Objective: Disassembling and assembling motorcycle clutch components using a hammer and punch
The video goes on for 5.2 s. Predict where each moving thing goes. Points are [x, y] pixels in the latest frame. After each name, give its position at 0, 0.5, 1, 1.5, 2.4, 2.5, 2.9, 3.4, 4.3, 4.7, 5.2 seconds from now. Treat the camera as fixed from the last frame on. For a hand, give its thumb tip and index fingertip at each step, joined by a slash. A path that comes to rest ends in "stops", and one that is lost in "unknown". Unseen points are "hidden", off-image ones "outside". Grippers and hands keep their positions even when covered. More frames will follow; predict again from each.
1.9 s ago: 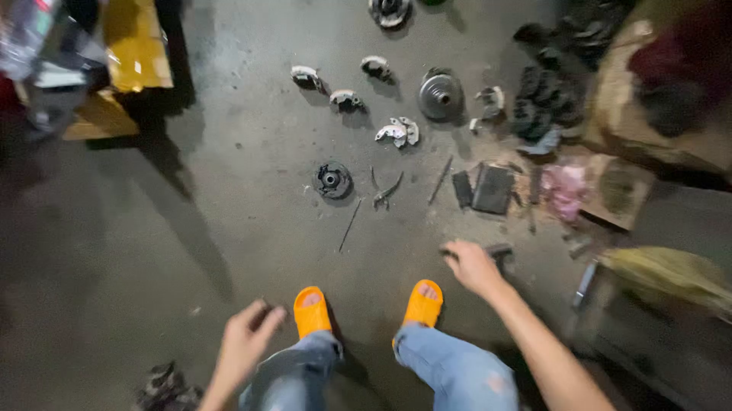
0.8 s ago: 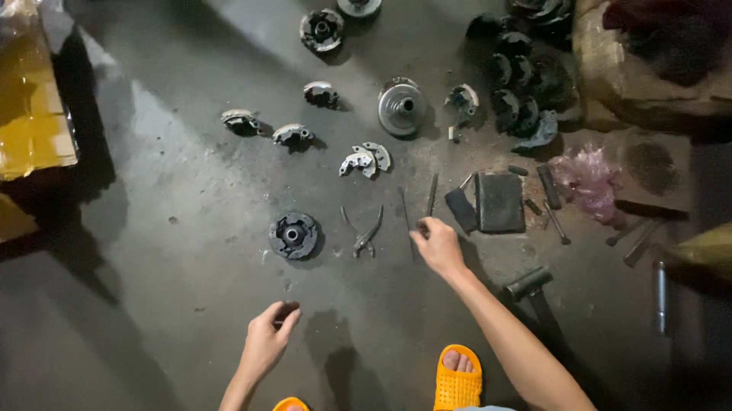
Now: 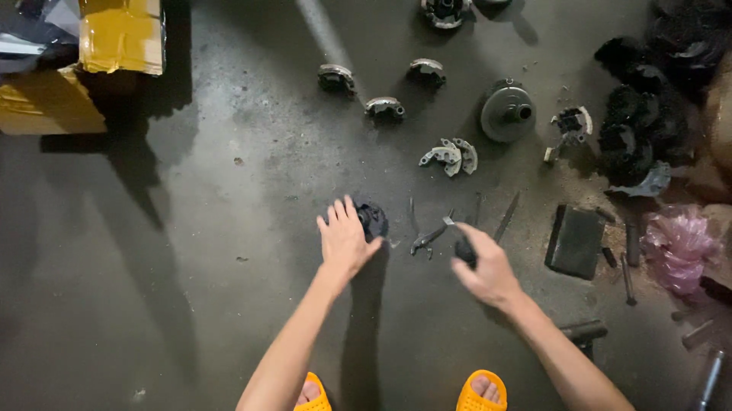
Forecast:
round clutch base plate with hub: [366, 220] [374, 237] [382, 241] [387, 243] [386, 240] [393, 239] [380, 231] [391, 239] [396, 247] stops
black ring of clutch shoes: [366, 221] [373, 238] [382, 242] [387, 244] [386, 242] [393, 240] [380, 232] [390, 240] [396, 248] stops
black-handled pick tool: [465, 248] [352, 211] hidden hidden [415, 214] [404, 204] [380, 207] [358, 203] hidden hidden hidden
metal pliers: [427, 232] [435, 225] hidden hidden hidden hidden hidden hidden [462, 234] stops
left hand: [380, 241]/[348, 199] [389, 268]/[356, 233] [379, 239]/[366, 217] [384, 231]/[376, 227] [351, 218]/[352, 197] [382, 258]/[391, 205] [396, 238]/[359, 215] [400, 264]/[367, 227] [387, 232]/[379, 230] stops
right hand: [454, 262]/[455, 228] [392, 240]/[387, 226] [399, 233]/[398, 226] [397, 231]/[394, 227] [452, 236]/[445, 227] [442, 233]/[435, 224] [419, 233]/[416, 222] [396, 234]/[394, 224] [400, 237]/[398, 237] [403, 237]/[399, 232] [397, 239]/[392, 234]

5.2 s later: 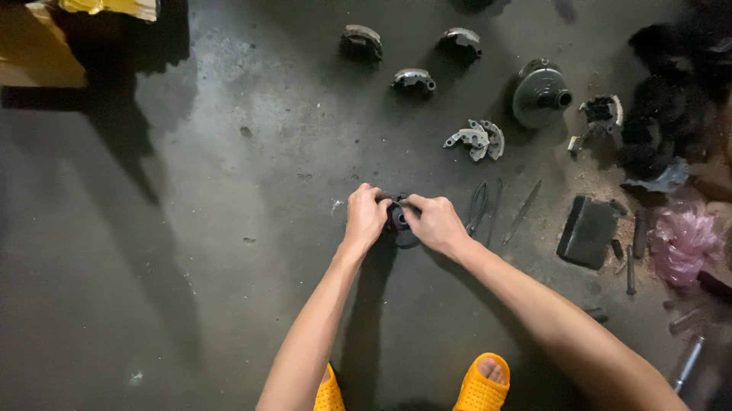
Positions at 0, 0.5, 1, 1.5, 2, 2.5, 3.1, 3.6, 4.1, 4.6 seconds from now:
black-handled pick tool: hidden [434, 249] [467, 202] [468, 198] [463, 197] [460, 195] [441, 249] [465, 190] stops
steel hammer: [596, 317] [596, 317] [596, 317] [596, 317] [596, 317] [596, 317] [596, 317] [596, 317] [587, 334] [560, 314]
left hand: [392, 202]/[383, 204] [388, 205]/[385, 208] [392, 216]/[405, 190] [406, 250]/[376, 200] [402, 250]/[380, 201] [396, 213]/[383, 209] [399, 207]/[391, 205] [369, 190]/[367, 184] [411, 245]/[380, 186] [409, 240]/[385, 191]
right hand: [410, 213]/[404, 207] [402, 206]/[401, 207] [455, 198]/[451, 193] [417, 211]/[419, 203] [414, 211]/[416, 204] [423, 218]/[410, 206] [417, 207]/[415, 206] [461, 197]/[474, 169] [568, 330]/[598, 334] [548, 328]/[547, 316]

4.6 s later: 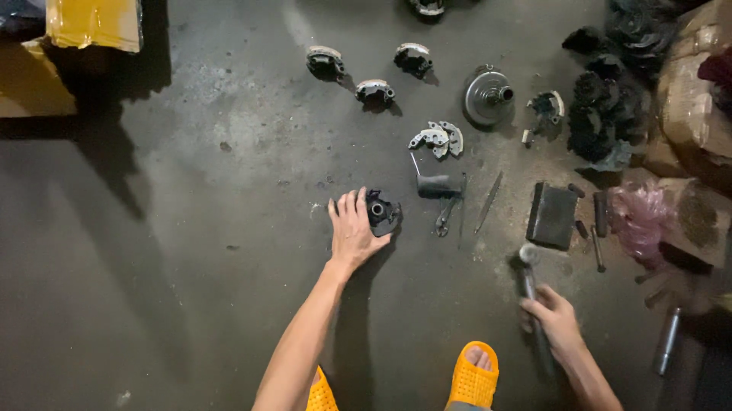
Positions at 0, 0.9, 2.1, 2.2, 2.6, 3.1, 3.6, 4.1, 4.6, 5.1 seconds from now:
steel hammer: [532, 288] [406, 219] [408, 285] stops
left hand: [389, 235]/[363, 190] [390, 234]/[360, 185] [345, 223]/[340, 218] [358, 228]/[343, 222] [358, 229]/[342, 224] [361, 227]/[346, 223] [381, 236]/[345, 190] [361, 205]/[352, 206] [339, 176]/[339, 174] [359, 205]/[357, 208]
right hand: [524, 304]/[523, 294] [404, 240]/[403, 212] [391, 219]/[406, 208] [386, 217]/[395, 212] [361, 191]/[366, 184] [331, 181]/[334, 182] [415, 296]/[414, 261] [426, 296]/[419, 276] stops

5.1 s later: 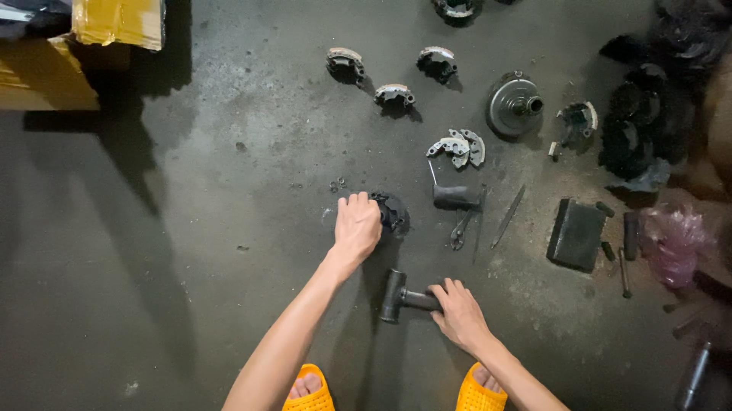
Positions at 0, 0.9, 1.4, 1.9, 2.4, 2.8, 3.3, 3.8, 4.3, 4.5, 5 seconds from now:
black ring of clutch shoes: [385, 215] [379, 217] [381, 218] [384, 215] [380, 210] [383, 216] [370, 217] [379, 211] [298, 210] [295, 221] [281, 221]
steel hammer: [416, 300] [422, 230] [407, 235] [409, 234] [406, 232] [401, 232] [432, 234] [409, 236] [536, 222] [560, 201] [543, 194]
left hand: [371, 214]/[368, 217] [394, 245]/[363, 191] [396, 245]/[364, 188] [393, 242]/[367, 184] [393, 243]/[368, 183] [393, 243]/[374, 186] [357, 249]/[363, 186] [396, 239]/[363, 188] [321, 238]/[278, 193] [328, 241]/[285, 191] [384, 224]/[380, 207]
right hand: [438, 312]/[432, 289] [423, 254]/[422, 220] [411, 256]/[411, 224] [413, 254]/[415, 224] [411, 256]/[414, 225] [411, 256]/[411, 228] [430, 259]/[431, 230] [410, 257]/[410, 227] [507, 245]/[528, 220] [542, 222]/[561, 203] [403, 242]/[397, 228]

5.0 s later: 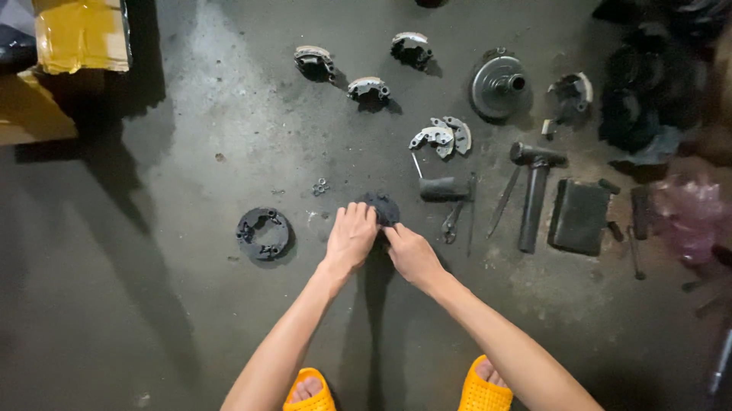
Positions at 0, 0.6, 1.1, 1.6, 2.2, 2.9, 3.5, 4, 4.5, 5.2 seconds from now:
round clutch base plate with hub: [377, 212] [378, 217] [380, 214] [378, 211] [370, 206] [375, 217] [411, 252] [422, 215] [568, 194] [566, 231]
short dark metal punch: [615, 231] [615, 231] [615, 231] [615, 231] [615, 231] [615, 231] [615, 231] [626, 234] [588, 244] [594, 255]
left hand: [375, 227]/[369, 210] [376, 225]/[377, 213] [375, 218]/[377, 209] [374, 222]/[375, 210] [376, 222]/[372, 204] [338, 226]/[342, 213] [381, 256]/[383, 244] [391, 221]/[385, 204] [532, 189]/[531, 177] [529, 231]/[517, 222]
right hand: [393, 246]/[386, 232] [398, 246]/[394, 230] [388, 247]/[381, 238] [390, 240]/[388, 238] [386, 237]/[383, 235] [376, 231]/[382, 210] [421, 252]/[416, 242] [623, 249]/[637, 237] [574, 255]/[585, 251] [567, 260]/[575, 247]

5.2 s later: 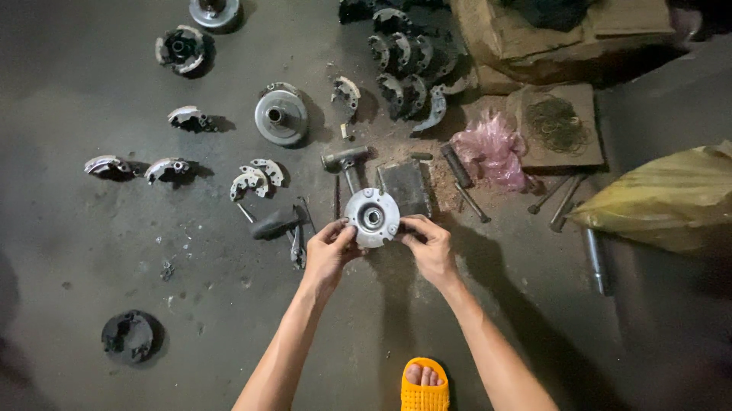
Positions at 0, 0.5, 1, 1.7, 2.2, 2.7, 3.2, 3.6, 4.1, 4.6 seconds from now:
round clutch base plate with hub: [372, 217] [393, 207] [409, 198] [393, 192] [397, 209] [394, 210] [398, 215] stops
steel hammer: [350, 175] [350, 175] [347, 185] [448, 329] [467, 223] [444, 215] [436, 212] [423, 214] [441, 194] [455, 201]
left hand: [352, 229]/[349, 223] [380, 213]/[373, 216] [409, 197]/[401, 196] [380, 192]/[368, 201] [389, 209]/[377, 217] [386, 208]/[376, 215] [388, 214]/[378, 224] [389, 214]/[383, 221] [388, 215]/[382, 223] [384, 217]/[374, 226]
right hand: [399, 238]/[394, 225] [427, 210]/[419, 194] [366, 256]/[369, 239] [470, 394]/[462, 363] [464, 229]/[452, 230] [429, 229]/[441, 228] [427, 225]/[442, 212] [425, 233]/[437, 224] [430, 218]/[445, 216] [448, 217]/[445, 206]

